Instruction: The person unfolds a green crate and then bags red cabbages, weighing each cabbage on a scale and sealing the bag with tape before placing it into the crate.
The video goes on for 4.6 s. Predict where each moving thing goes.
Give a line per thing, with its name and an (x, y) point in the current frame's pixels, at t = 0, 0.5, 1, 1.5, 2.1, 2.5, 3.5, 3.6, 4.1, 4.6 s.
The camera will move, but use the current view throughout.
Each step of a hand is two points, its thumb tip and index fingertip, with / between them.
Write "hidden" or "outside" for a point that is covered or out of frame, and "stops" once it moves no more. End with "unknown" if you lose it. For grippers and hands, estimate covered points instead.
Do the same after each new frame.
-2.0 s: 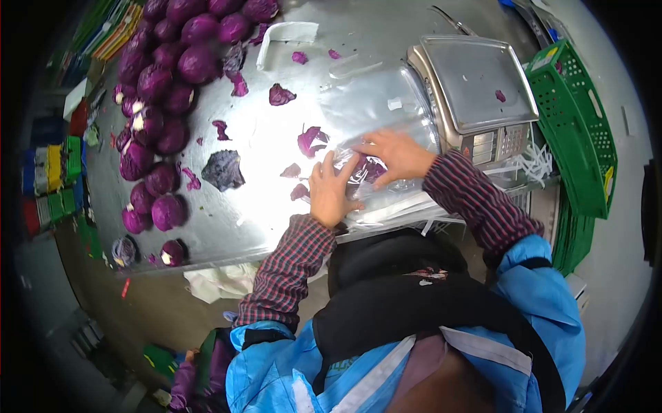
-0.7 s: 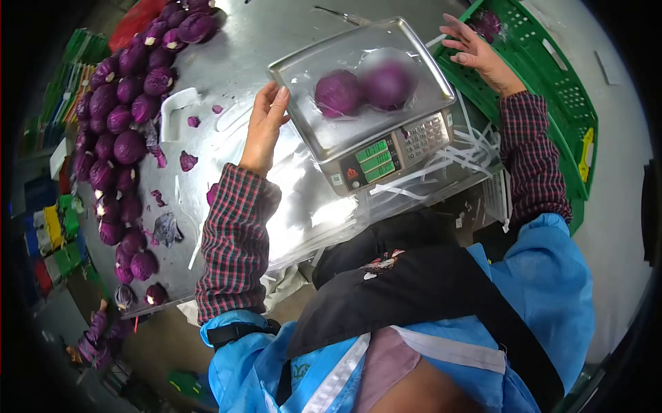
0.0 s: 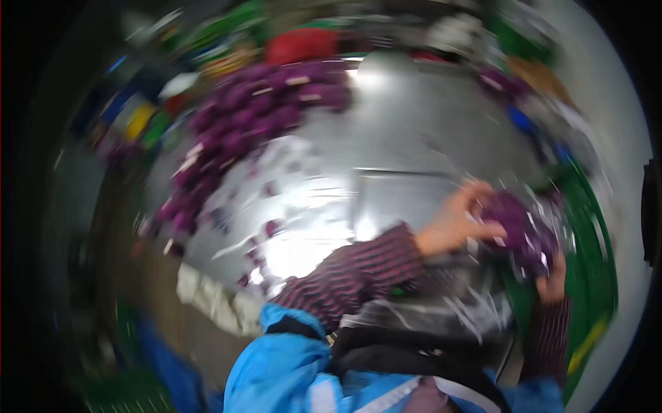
bag of two red cabbages: (520, 232) (595, 289) (581, 289) hidden hidden hidden (525, 296) stops
small red cabbage: hidden hidden hidden (259, 122) (272, 114) (292, 127) (386, 185) stops
clear plastic bag: hidden hidden hidden (311, 256) (279, 245) (279, 222) (289, 230) (287, 232) (289, 253) (286, 237)
left hand: (495, 235)/(488, 190) (539, 284)/(554, 262) (489, 275)/(493, 268) (308, 272)/(305, 270) (275, 251)/(278, 249) (264, 227)/(267, 228) (274, 274)/(265, 242) (273, 266)/(252, 239) (251, 253)/(250, 252) (258, 240)/(257, 229)
right hand: (557, 241)/(536, 222) (609, 297)/(606, 294) (606, 269)/(618, 271) (366, 162)/(366, 140) (285, 125)/(279, 106) (304, 136)/(318, 113) (291, 201)/(288, 203) (295, 190)/(290, 191) (293, 234)/(313, 212) (324, 203)/(329, 185)

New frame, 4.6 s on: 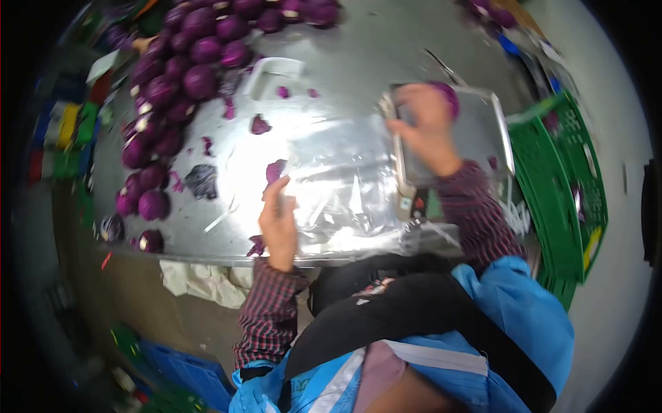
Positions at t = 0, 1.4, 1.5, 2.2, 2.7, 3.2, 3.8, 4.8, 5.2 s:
small red cabbage: (440, 102) (302, 188) (305, 204) (293, 221) (290, 220) (287, 218) (324, 218) (357, 204) (357, 204)
red cabbage: hidden (198, 112) (198, 112) (232, 92) (255, 238) (273, 202) (266, 239) (337, 249) (337, 249)
clear plastic bag: (336, 181) (303, 193) (300, 203) (273, 198) (280, 197) (295, 209) (294, 246) (345, 246) (344, 253)
left hand: (295, 197)/(286, 180) (255, 196)/(260, 185) (255, 203)/(261, 194) (249, 199)/(256, 193) (247, 200)/(255, 191) (237, 216)/(240, 210) (234, 269)/(253, 278) (331, 287)/(333, 292) (320, 287)/(323, 287)
right hand: (392, 126)/(399, 103) (336, 202)/(321, 191) (334, 218)/(320, 208) (238, 102)/(222, 81) (285, 239)/(263, 210) (298, 264)/(268, 216) (338, 259)/(322, 258) (336, 320)/(337, 311) (344, 339)/(348, 333)

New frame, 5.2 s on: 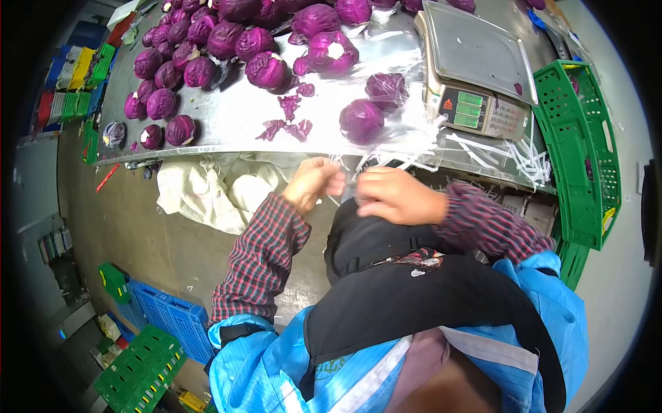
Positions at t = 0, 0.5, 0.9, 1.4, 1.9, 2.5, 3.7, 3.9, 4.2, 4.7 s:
small red cabbage: (386, 91) (386, 91) (381, 93) (392, 122) (392, 119) (402, 102) hidden hidden hidden hidden
red cabbage: (361, 121) (361, 121) (343, 104) (353, 132) (359, 123) (356, 87) hidden hidden hidden hidden
clear plastic bag: (370, 122) (375, 119) (360, 97) (367, 125) (383, 113) (382, 90) (604, 177) (594, 171) hidden hidden
left hand: (336, 163)/(339, 167) (335, 169)/(318, 154) (296, 118)/(302, 118) (309, 124)/(312, 128) (364, 152)/(368, 101) (344, 73)/(344, 73) (618, 166)/(618, 162) (590, 123)/(588, 119) (435, 101)/(432, 95) (378, 121)/(373, 114)
right hand: (363, 214)/(370, 205) (497, 175)/(486, 138) (408, 63)/(405, 72) (410, 91)/(415, 115) (411, 79)/(421, 64) (423, 83)/(413, 72) (588, 192)/(595, 177) (599, 172)/(602, 162) (571, 65)/(563, 48) outside

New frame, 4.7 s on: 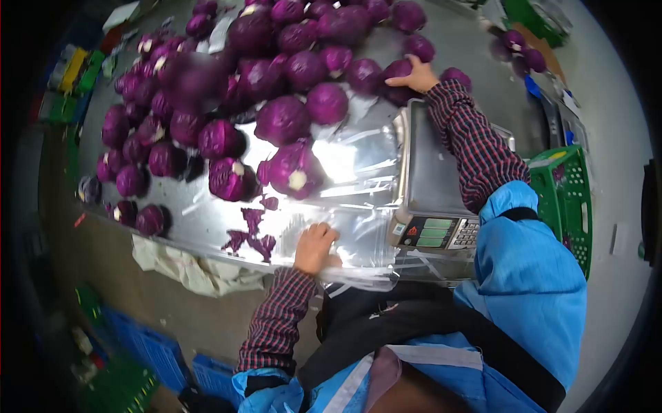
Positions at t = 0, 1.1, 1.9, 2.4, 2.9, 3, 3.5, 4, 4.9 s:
large red cabbage: (401, 81) (470, 147) (470, 147) (470, 147) (470, 147) (463, 141) (444, 270) (341, 295) (349, 322)
clear plastic bag: (346, 243) (366, 249) (387, 266) (467, 228) (462, 122) (465, 134) (443, 251) (358, 308) (375, 339)
left hand: (339, 248)/(334, 242) (363, 226)/(368, 223) (371, 207)/(376, 186) (472, 202)/(461, 215) (444, 124)/(439, 121) (439, 126)/(433, 128) (427, 193)/(428, 198) (335, 311)/(355, 296) (352, 330)/(344, 332)
right hand: (389, 81)/(408, 55) (368, 308)/(352, 283) (387, 294)/(374, 304) (488, 225)/(478, 221) (489, 134)/(482, 131) (480, 133)/(473, 131) (495, 252)/(486, 252) (389, 302)/(385, 293) (355, 353)/(359, 331)

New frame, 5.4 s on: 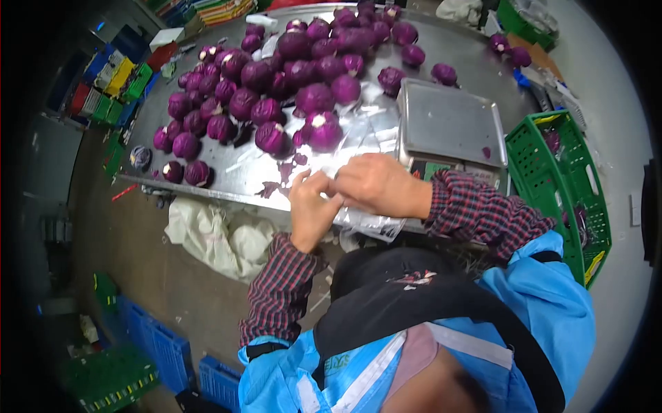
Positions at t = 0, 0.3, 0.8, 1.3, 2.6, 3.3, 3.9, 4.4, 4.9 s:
large red cabbage: (347, 178) (347, 178) (347, 178) hidden (334, 170) (356, 175) (352, 162) (451, 111) (450, 116)
clear plastic bag: (367, 215) (366, 207) (374, 206) (379, 213) (340, 175) (361, 184) (358, 175) (449, 115) (447, 119)
left hand: (337, 194)/(331, 195) (344, 195)/(335, 195) (347, 194)/(335, 196) (353, 191)/(341, 192) (357, 196)/(321, 185) (322, 184)/(302, 177) (346, 166)/(351, 153) (442, 94)/(433, 99) (424, 91)/(415, 90)
right hand: (348, 199)/(343, 189) (353, 195)/(357, 183) (343, 194)/(352, 184) (354, 201)/(360, 186) (337, 148)/(336, 151) (389, 148)/(389, 154) (360, 147)/(364, 143) (470, 104)/(463, 112) (522, 160)/(522, 159)

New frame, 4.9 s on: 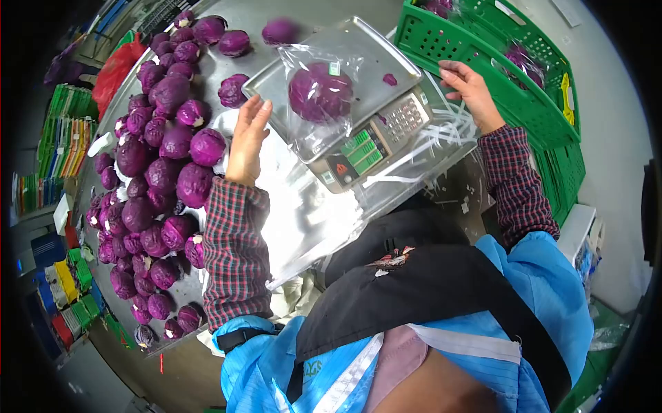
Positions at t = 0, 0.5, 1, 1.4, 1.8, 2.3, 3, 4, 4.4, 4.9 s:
large red cabbage: (320, 92) (327, 80) outside (463, 35) (440, 4) hidden hidden (466, 26) stops
clear plastic bag: (320, 98) (329, 88) (489, 6) (463, 35) (442, 5) hidden hidden (466, 26) stops
red cabbage with white stem: (197, 250) (197, 250) (197, 250) (197, 250) (197, 250) (205, 229) (271, 107) (322, 82) stops
clear plastic bag: hidden hidden hidden hidden (326, 220) (310, 221) (287, 221) (298, 230) (329, 208) (314, 116)
left hand: (267, 102)/(260, 98) (302, 77)/(312, 81) outside (409, 118)/(404, 122) (315, 227)/(308, 224) (305, 233)/(301, 233) (272, 230)/(270, 230) (275, 214)/(278, 194) (293, 181)/(302, 173) (287, 100)/(290, 101)
right hand: (440, 70)/(437, 63) (336, 80)/(313, 58) outside (475, 30)/(467, 28) outside (223, 234)/(198, 196) (273, 117)/(265, 74) (307, 155)/(300, 141) (360, 144)/(344, 143) (325, 49)/(330, 46)

